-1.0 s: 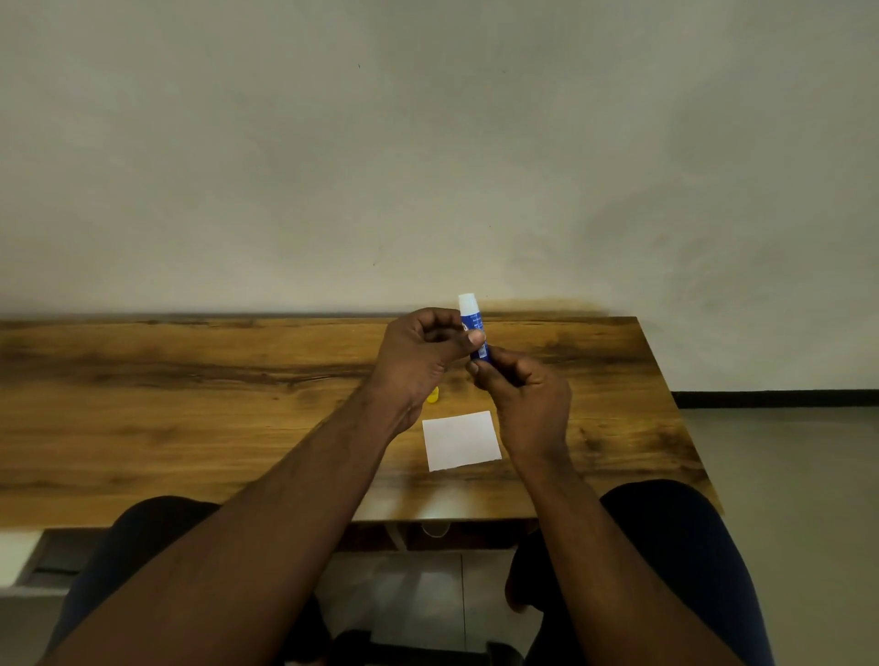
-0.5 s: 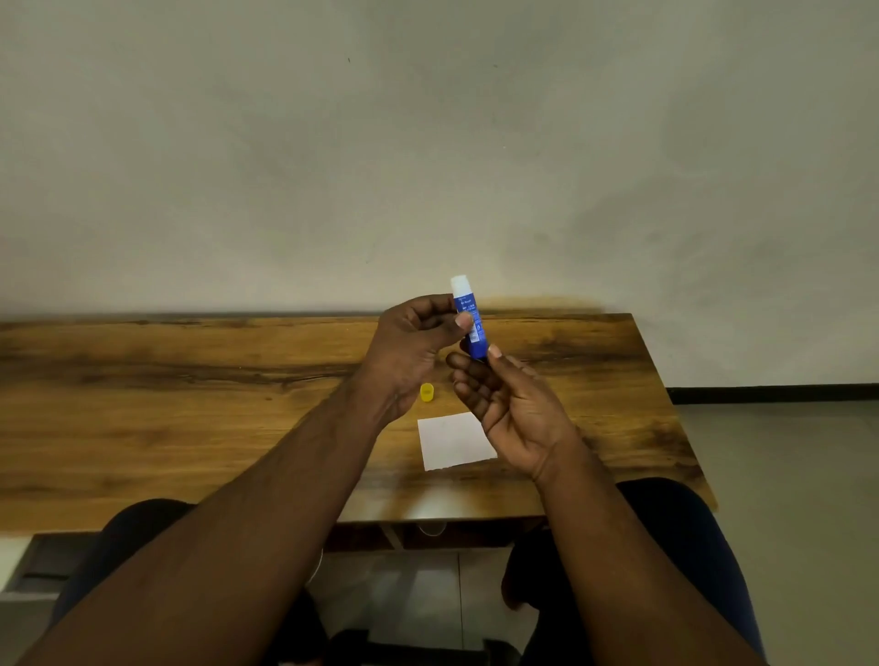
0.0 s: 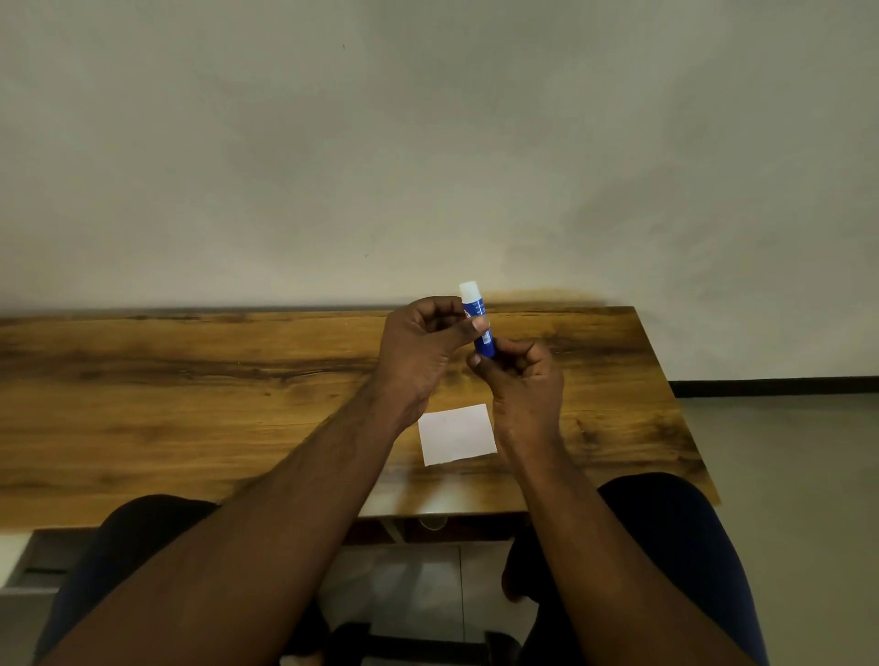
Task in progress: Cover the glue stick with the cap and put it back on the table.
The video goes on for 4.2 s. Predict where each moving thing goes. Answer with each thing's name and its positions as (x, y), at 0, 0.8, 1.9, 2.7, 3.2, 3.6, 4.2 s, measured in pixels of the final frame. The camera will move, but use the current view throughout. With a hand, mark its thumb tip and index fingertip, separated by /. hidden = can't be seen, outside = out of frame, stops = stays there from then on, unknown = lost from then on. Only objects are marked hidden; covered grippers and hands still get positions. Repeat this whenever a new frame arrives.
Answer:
blue and white glue stick: (478, 320) (477, 319) (478, 322) (447, 342) (386, 345) (391, 362) (427, 376)
yellow glue stick cap: (427, 388) (427, 388) (427, 388) (427, 388) (427, 388) (423, 387) (452, 346)
left hand: (484, 322)/(473, 307) (483, 320)/(474, 303) (479, 329)/(483, 309) (465, 343)/(439, 350) (397, 351)/(386, 337) (399, 372)/(390, 353) (433, 393)/(429, 368)
right hand: (471, 358)/(491, 340) (471, 357)/(487, 344) (480, 357)/(483, 342) (453, 369)/(463, 358) (425, 377)/(423, 353) (422, 384)/(415, 374) (450, 354)/(451, 325)

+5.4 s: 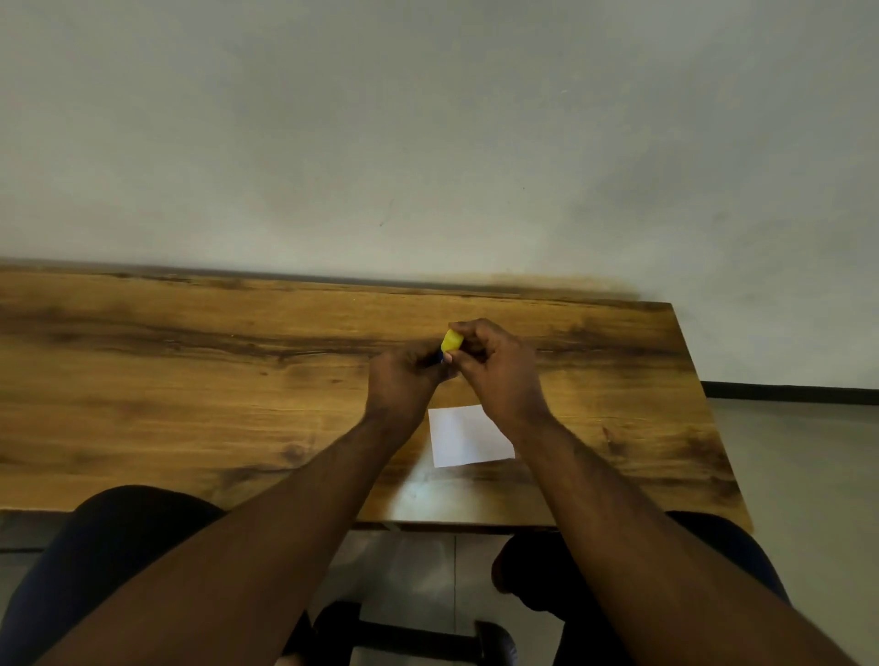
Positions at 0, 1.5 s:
left hand: (451, 359)/(453, 339) (408, 398)/(403, 363)

